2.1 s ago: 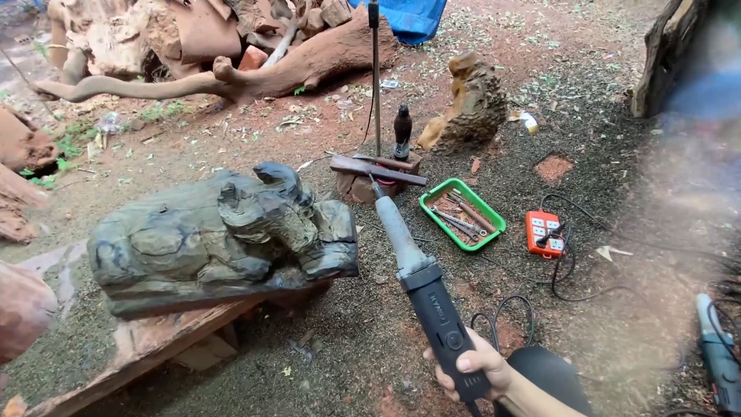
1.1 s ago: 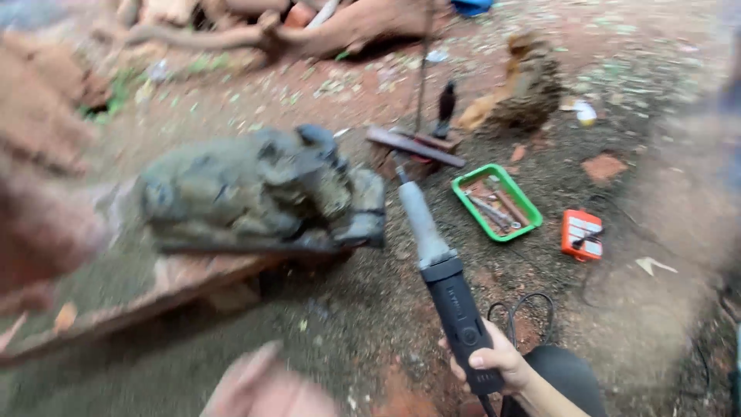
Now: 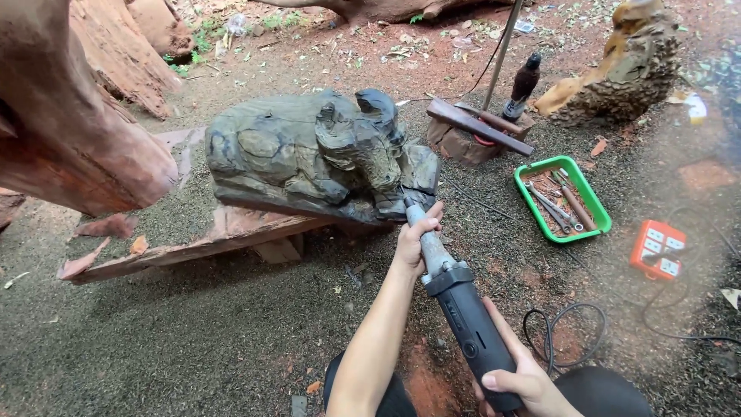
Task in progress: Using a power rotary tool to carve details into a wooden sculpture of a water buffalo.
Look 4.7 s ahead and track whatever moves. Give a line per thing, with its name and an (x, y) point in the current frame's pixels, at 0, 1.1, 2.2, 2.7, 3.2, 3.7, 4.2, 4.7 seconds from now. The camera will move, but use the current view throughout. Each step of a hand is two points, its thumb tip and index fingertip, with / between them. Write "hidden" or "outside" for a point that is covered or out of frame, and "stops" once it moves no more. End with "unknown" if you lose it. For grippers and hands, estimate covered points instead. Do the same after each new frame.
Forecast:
left hand: (431, 224)/(439, 206) (436, 226)/(443, 219) (430, 229)/(438, 231) (428, 228)/(437, 226) (431, 228)/(442, 224) (434, 230)/(441, 233) (429, 223)/(434, 225) (430, 222)/(440, 206)
right hand: (488, 379)/(486, 299) (489, 399)/(488, 309) (482, 393)/(481, 306) (481, 388)/(481, 305) (482, 393)/(482, 307) (478, 397)/(483, 310) (476, 385)/(479, 299) (473, 386)/(478, 301)

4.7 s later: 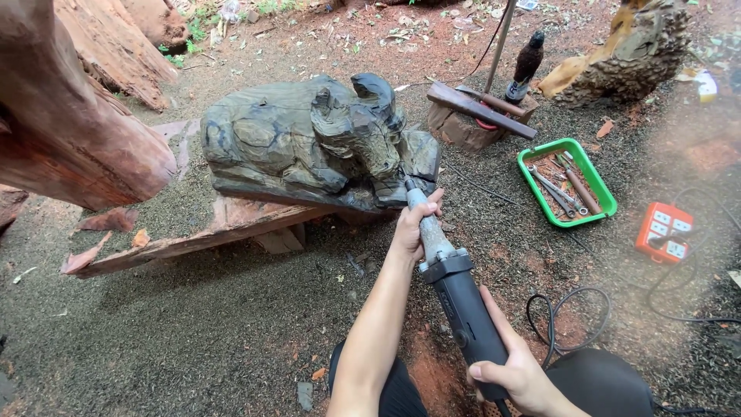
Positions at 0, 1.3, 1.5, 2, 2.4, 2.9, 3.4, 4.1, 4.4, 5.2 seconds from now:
black and grey corded rotary tool: (450, 273) (427, 275) (433, 283) (457, 285) (434, 274) stops
left hand: (431, 209)/(440, 192) (388, 222)/(388, 218) (392, 228)/(391, 222) (423, 224)/(423, 218) (417, 211)/(413, 208) (422, 210)/(435, 194) (422, 210)/(436, 195) (421, 211)/(436, 196) (420, 210)/(427, 204) (421, 213)/(433, 203)
right hand: (477, 371)/(482, 287) (513, 385)/(495, 352) outside/(471, 407) (497, 346)/(483, 281) (461, 314)/(451, 299) (452, 307)/(448, 310) stops

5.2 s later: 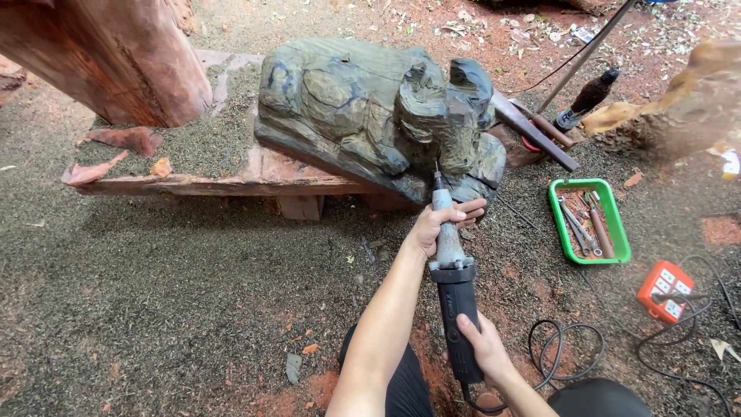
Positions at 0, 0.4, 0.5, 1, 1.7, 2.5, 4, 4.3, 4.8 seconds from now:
black and grey corded rotary tool: (454, 278) (470, 291) (477, 293) (500, 270) (502, 268) (508, 273) (511, 270) (510, 273) (508, 278)
left hand: (457, 217)/(470, 211) (470, 224)/(479, 218) (481, 221)/(490, 214) (485, 204)/(489, 200) (484, 207)/(491, 202) (496, 209)/(495, 197) (494, 205)/(493, 195) (494, 207)/(490, 195) (503, 211)/(495, 198)
right hand: (460, 316)/(452, 319) (481, 361)/(471, 312) (496, 376)/(486, 316) (533, 351)/(515, 312) (536, 354)/(518, 306) (533, 362)/(520, 309) (537, 363)/(542, 285) (537, 365)/(542, 288) (535, 366)/(535, 290)

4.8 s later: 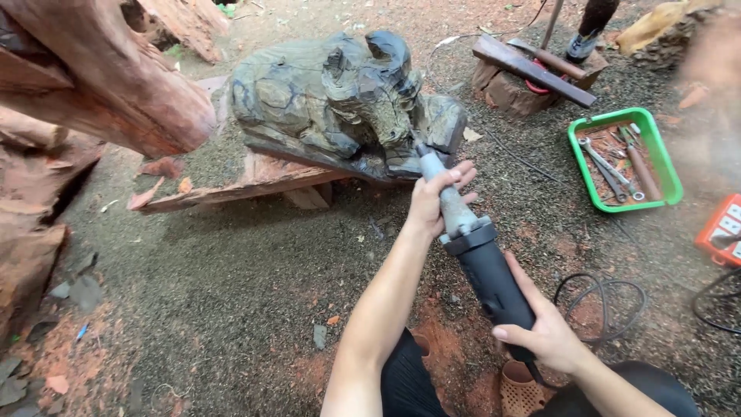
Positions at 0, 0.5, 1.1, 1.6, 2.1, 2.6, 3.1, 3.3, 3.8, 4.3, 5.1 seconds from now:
black and grey corded rotary tool: (474, 244) (481, 227) (475, 225) (475, 228) (476, 230) (477, 228) (476, 230) (476, 230) (475, 230) (496, 255) (483, 267)
left hand: (457, 176)/(462, 161) (456, 162)/(468, 157) (448, 161)/(458, 167) (447, 162)/(463, 162) (451, 161)/(458, 171) (450, 163)/(465, 151) (450, 161)/(464, 148) (451, 162)/(464, 148) (449, 158)/(461, 142) (481, 178)/(486, 169) (472, 195)/(474, 189)
right hand: (498, 333)/(507, 253) (515, 319)/(518, 239) (502, 318)/(510, 237) (501, 321)/(510, 241) (501, 324)/(510, 243) (504, 329)/(507, 242) (502, 330)/(508, 243) (501, 331)/(507, 244) (498, 332)/(508, 245) (532, 323)/(535, 270) outside

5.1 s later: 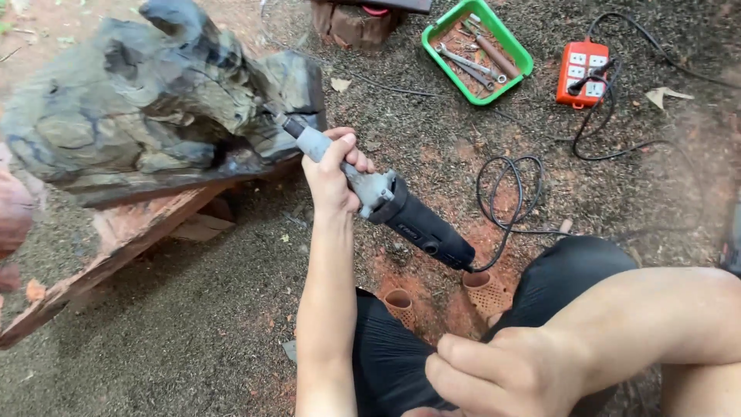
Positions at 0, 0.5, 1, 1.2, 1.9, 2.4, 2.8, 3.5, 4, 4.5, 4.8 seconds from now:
black and grey corded rotary tool: (390, 203) (387, 201) (384, 195) (388, 200) (361, 173) (359, 174) (357, 180) (360, 186) stops
left hand: (345, 136)/(346, 129) (345, 136)/(344, 128) (346, 125)/(343, 120) (350, 125)/(351, 117) (314, 111)/(325, 91) (311, 119)/(323, 98) (311, 122)/(325, 94) (314, 128)/(327, 96) stops
right hand: (422, 393)/(430, 379) (400, 336)/(385, 321) unknown

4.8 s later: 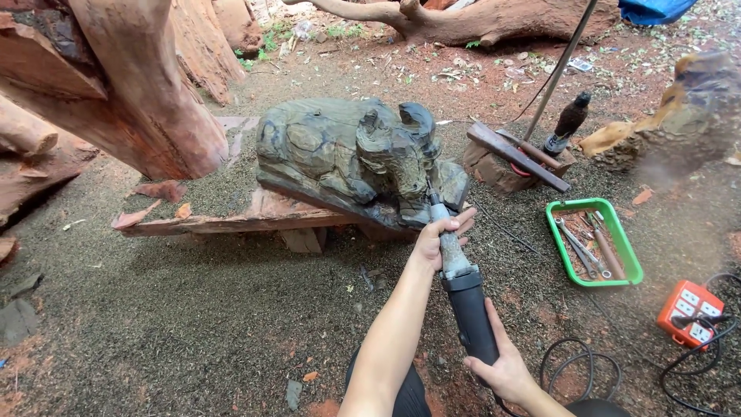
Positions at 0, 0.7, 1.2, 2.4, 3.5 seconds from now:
black and grey corded rotary tool: (463, 285) (470, 280) (467, 277) (466, 280) (465, 305)
left hand: (453, 227)/(471, 213) (460, 219)/(466, 214) (452, 219)/(463, 213) (454, 218)/(465, 211) (444, 247)/(447, 241)
right hand: (470, 364)/(488, 298) (487, 363)/(493, 299) (483, 361)/(490, 297) (465, 347)/(486, 286) unknown

